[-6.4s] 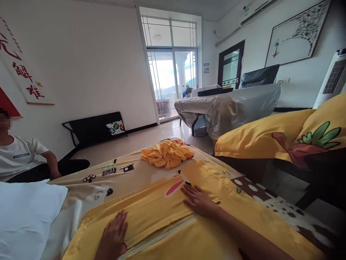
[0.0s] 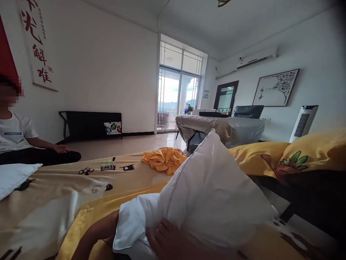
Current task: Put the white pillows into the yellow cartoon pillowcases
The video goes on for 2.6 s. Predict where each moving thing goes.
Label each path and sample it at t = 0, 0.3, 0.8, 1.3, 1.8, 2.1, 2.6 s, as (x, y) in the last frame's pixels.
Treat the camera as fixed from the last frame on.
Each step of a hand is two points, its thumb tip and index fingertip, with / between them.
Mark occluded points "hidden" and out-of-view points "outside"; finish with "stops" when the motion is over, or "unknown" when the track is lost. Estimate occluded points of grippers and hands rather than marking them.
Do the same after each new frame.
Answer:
yellow cartoon pillowcase: (103, 220) (103, 220) (167, 227) (163, 230) (110, 224) (103, 227) (99, 230)
white pillow: (203, 199) (203, 193) (203, 194) (203, 194) (203, 194) (203, 193) (198, 192)
right hand: (151, 246)/(145, 229) (163, 196)/(156, 188) unknown

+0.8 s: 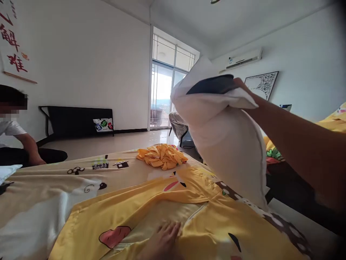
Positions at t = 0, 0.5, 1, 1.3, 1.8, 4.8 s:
yellow cartoon pillowcase: (168, 220) (166, 224) (109, 222) (102, 226) (98, 229) (155, 227)
white pillow: (200, 186) (200, 186) (200, 187) (201, 186) (194, 185) (220, 194)
left hand: (180, 257)/(181, 223) (166, 241)/(173, 241) (137, 211)/(143, 210) (137, 210)/(139, 211) (134, 199)/(135, 204) outside

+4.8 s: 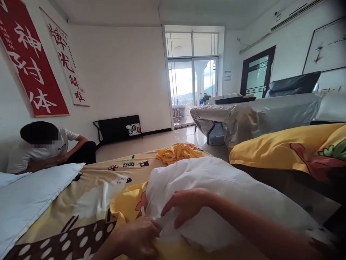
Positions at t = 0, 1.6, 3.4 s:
yellow cartoon pillowcase: (130, 209) (140, 190) (150, 199)
white pillow: (219, 199) (230, 188) (231, 198)
left hand: (152, 256)/(153, 253) (153, 190)/(156, 184) unknown
right hand: (176, 226)/(163, 219) (169, 203)/(159, 198) (179, 183)/(177, 180)

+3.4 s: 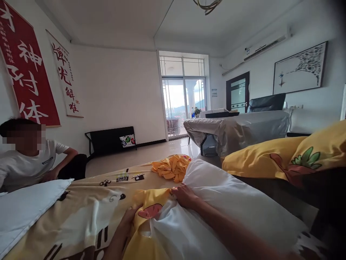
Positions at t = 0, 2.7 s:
yellow cartoon pillowcase: (147, 217) (154, 228)
white pillow: (227, 209) (200, 208)
right hand: (176, 196)/(174, 193) (123, 241)/(124, 233)

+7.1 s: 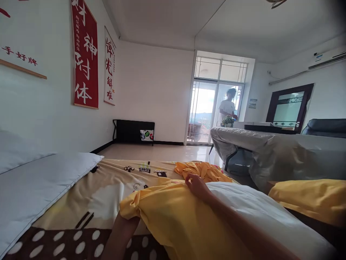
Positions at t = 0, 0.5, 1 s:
yellow cartoon pillowcase: (178, 220) (171, 227) (171, 221)
white pillow: (251, 213) (241, 213) (237, 211)
right hand: (187, 182)/(185, 184) (151, 201)/(145, 203) (149, 188)/(149, 188)

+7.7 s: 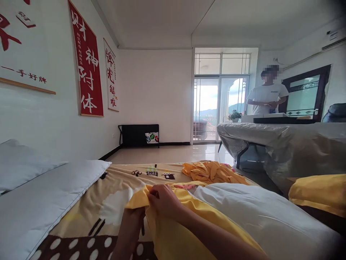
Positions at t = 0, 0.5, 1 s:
white pillow: (251, 217) (256, 216) (258, 219)

